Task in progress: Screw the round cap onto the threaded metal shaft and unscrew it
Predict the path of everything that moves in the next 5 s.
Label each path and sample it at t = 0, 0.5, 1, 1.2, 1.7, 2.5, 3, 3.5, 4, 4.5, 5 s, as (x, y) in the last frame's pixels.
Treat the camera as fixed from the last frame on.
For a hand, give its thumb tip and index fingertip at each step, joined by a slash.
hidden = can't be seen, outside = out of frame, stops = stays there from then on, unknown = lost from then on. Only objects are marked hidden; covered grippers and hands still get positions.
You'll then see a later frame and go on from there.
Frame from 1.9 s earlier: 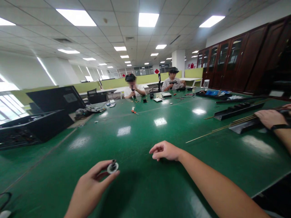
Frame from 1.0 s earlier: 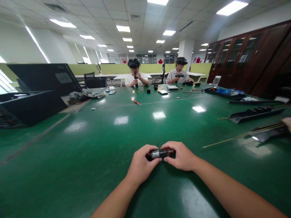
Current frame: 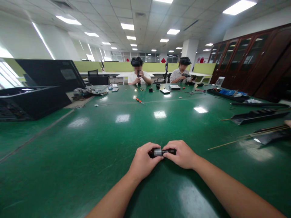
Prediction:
silver cylindrical part with dark threaded shaft: (160, 152) (160, 152) (159, 152) (160, 152) (159, 152) (159, 151) (157, 150) (156, 148) (155, 147) stops
left hand: (161, 157)/(161, 150) (161, 157)/(161, 150) (161, 157)/(161, 150) (161, 157)/(161, 150) (161, 156)/(161, 149) (161, 156)/(160, 148) (159, 154)/(159, 147) (158, 152)/(157, 145) stops
right hand: (164, 155)/(162, 154) (165, 154)/(162, 154) (165, 154)/(162, 154) (166, 154)/(163, 153) (166, 154)/(163, 153) (166, 153)/(164, 152) (165, 152)/(163, 151) (166, 150)/(164, 150) (167, 149)/(165, 148) (167, 147)/(165, 148) (168, 146)/(166, 147)

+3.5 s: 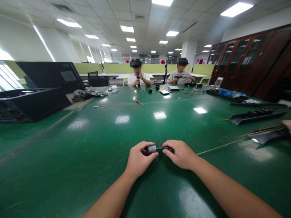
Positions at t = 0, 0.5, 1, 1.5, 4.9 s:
right hand: (165, 151)/(162, 150) (165, 149)/(163, 149) (165, 148)/(164, 148) (166, 147)/(165, 148) (161, 164)/(157, 162)

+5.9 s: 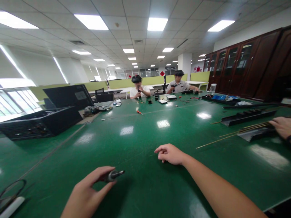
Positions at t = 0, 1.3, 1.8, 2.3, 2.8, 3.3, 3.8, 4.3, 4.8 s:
silver cylindrical part with dark threaded shaft: (114, 175) (154, 155) (154, 156) (154, 156) (154, 156) (154, 156) (153, 154) (153, 153) (152, 152)
left hand: (122, 176)/(121, 166) (154, 159)/(155, 152) (155, 160)/(155, 153) (154, 159)/(155, 153) (154, 160)/(155, 153) (154, 159)/(155, 152) (153, 158)/(154, 152) (153, 157)/(153, 151) (152, 156)/(152, 150)
right hand: (160, 158)/(155, 154) (159, 159)/(156, 153) (158, 157)/(157, 157) (159, 156)/(158, 157) (159, 157)/(159, 157) (160, 157)/(159, 157) (160, 155)/(159, 155) (160, 154)/(159, 154) (161, 152)/(159, 152)

